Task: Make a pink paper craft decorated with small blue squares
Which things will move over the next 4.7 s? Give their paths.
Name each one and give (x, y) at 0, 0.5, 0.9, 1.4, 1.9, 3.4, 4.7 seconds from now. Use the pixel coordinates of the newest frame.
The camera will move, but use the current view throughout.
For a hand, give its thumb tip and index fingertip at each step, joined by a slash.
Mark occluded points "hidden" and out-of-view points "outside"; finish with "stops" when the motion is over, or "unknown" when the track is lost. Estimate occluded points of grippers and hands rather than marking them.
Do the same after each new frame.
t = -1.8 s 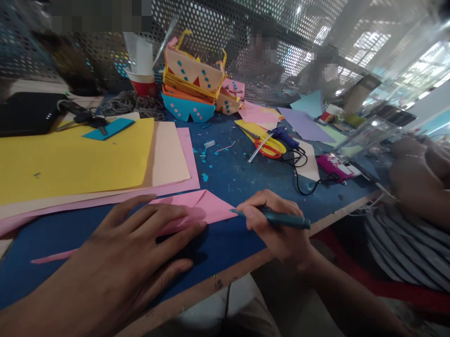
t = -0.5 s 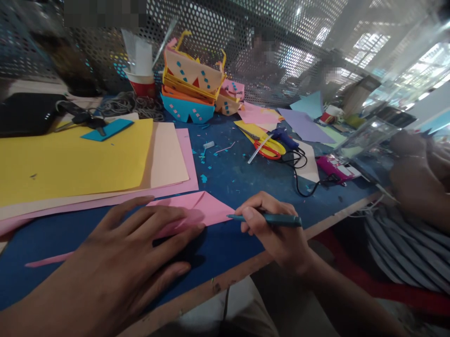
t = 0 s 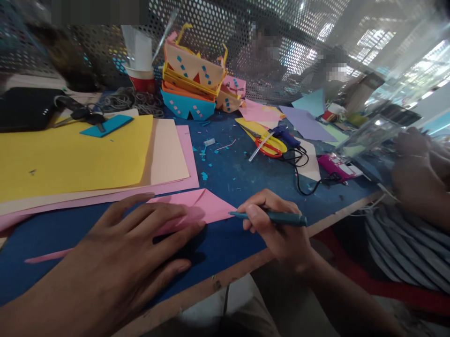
folded pink paper: (191, 207) (191, 207) (191, 207) (191, 207) (191, 207) (192, 210) (159, 220)
teal pen: (269, 217) (267, 219) (263, 221) (261, 220) (264, 220) (265, 208) (278, 251)
left hand: (187, 251)/(207, 225) (185, 252)/(207, 226) (194, 257)/(206, 228) (180, 246)/(205, 228) (186, 249)/(205, 230) (160, 231)/(188, 202) (130, 244)/(172, 199)
right hand: (246, 205)/(242, 216) (242, 210)/(239, 219) (237, 215)/(237, 222) (235, 214)/(238, 224) (237, 213)/(239, 222) (253, 205)/(240, 202) (247, 227)/(227, 220)

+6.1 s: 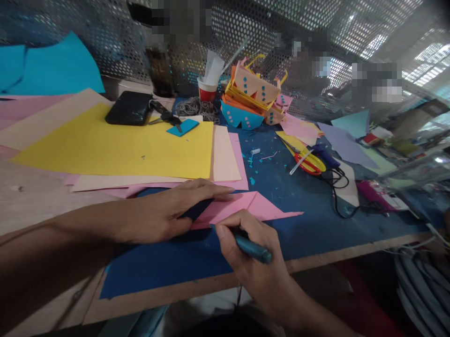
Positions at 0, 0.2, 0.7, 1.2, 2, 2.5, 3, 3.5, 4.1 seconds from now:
teal pen: (243, 243) (243, 244) (242, 243) (241, 243) (245, 245) (274, 257) (318, 216) (329, 215) (327, 186)
left hand: (196, 225)/(238, 195) (199, 225)/(237, 195) (198, 225)/(237, 195) (198, 225)/(236, 196) (199, 226)/(237, 196) (201, 228)/(236, 197) (196, 228)/(232, 197) (208, 210)/(233, 195) (242, 164)/(237, 165)
right hand: (218, 230)/(218, 236) (219, 229)/(218, 237) (219, 229)/(219, 238) (218, 229)/(218, 238) (220, 229)/(221, 240) (247, 240)/(244, 232) (305, 205)/(296, 197) (326, 212)/(304, 196) (332, 191)/(311, 172)

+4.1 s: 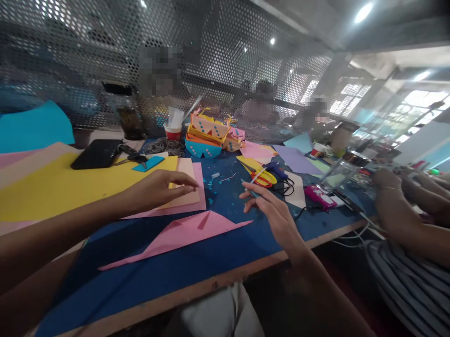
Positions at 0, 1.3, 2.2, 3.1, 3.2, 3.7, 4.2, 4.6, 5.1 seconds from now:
teal pen: (255, 195) (230, 167) (230, 168) (229, 169) (229, 169) (228, 169) (218, 168) stops
clear pen cap: (215, 175) (213, 166) (214, 168) (218, 169) (218, 169) (218, 170) hidden hidden hidden
left hand: (195, 189)/(196, 190) (217, 167)/(214, 168) (218, 169)/(215, 170) (220, 168)/(218, 170) (220, 169)/(218, 170) (221, 169)/(216, 171) (203, 159)/(202, 157) (208, 164)/(208, 165) (194, 195)/(193, 198)
right hand: (257, 198)/(243, 186) (232, 172)/(225, 169) (233, 173)/(227, 172) (233, 171)/(226, 175) (234, 171)/(226, 174) (232, 171)/(224, 174) (228, 174)/(226, 175) (209, 208)/(209, 209) (207, 215)/(208, 214)

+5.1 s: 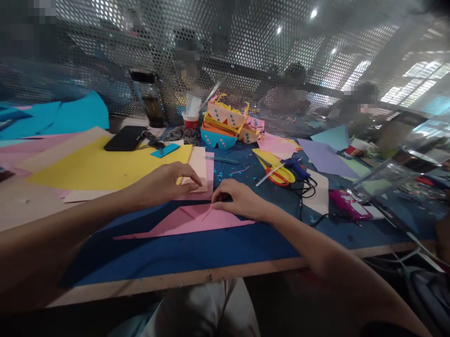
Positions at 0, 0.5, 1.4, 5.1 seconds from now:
folded pink paper: (195, 221) (200, 219) (214, 168) (187, 176)
red and yellow scissors: (276, 173) (276, 173) (276, 173) (266, 170)
left hand: (200, 185)/(200, 187) (202, 203)/(202, 204) (134, 126)/(146, 125) (194, 175)/(193, 180)
right hand: (213, 206)/(213, 205) (218, 206)/(216, 203) (232, 166)/(234, 169) (264, 172)/(267, 172)

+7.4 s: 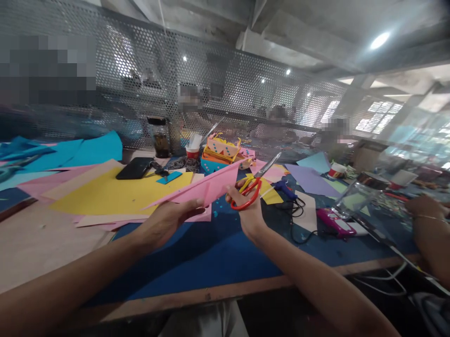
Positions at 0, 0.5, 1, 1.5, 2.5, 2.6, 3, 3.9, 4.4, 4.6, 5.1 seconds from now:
folded pink paper: (205, 188) (200, 191) (176, 178) (172, 168) (184, 180) stops
red and yellow scissors: (252, 184) (246, 188) (221, 212) (218, 218) stops
left hand: (206, 200)/(206, 205) (201, 199)/(200, 203) (182, 184)/(180, 187) (173, 176)/(171, 180) (185, 187)/(184, 190) stops
right hand: (227, 183)/(238, 186) (219, 189)/(232, 189) (213, 227)/(217, 224) (218, 238)/(216, 234) (214, 234)/(217, 233) stops

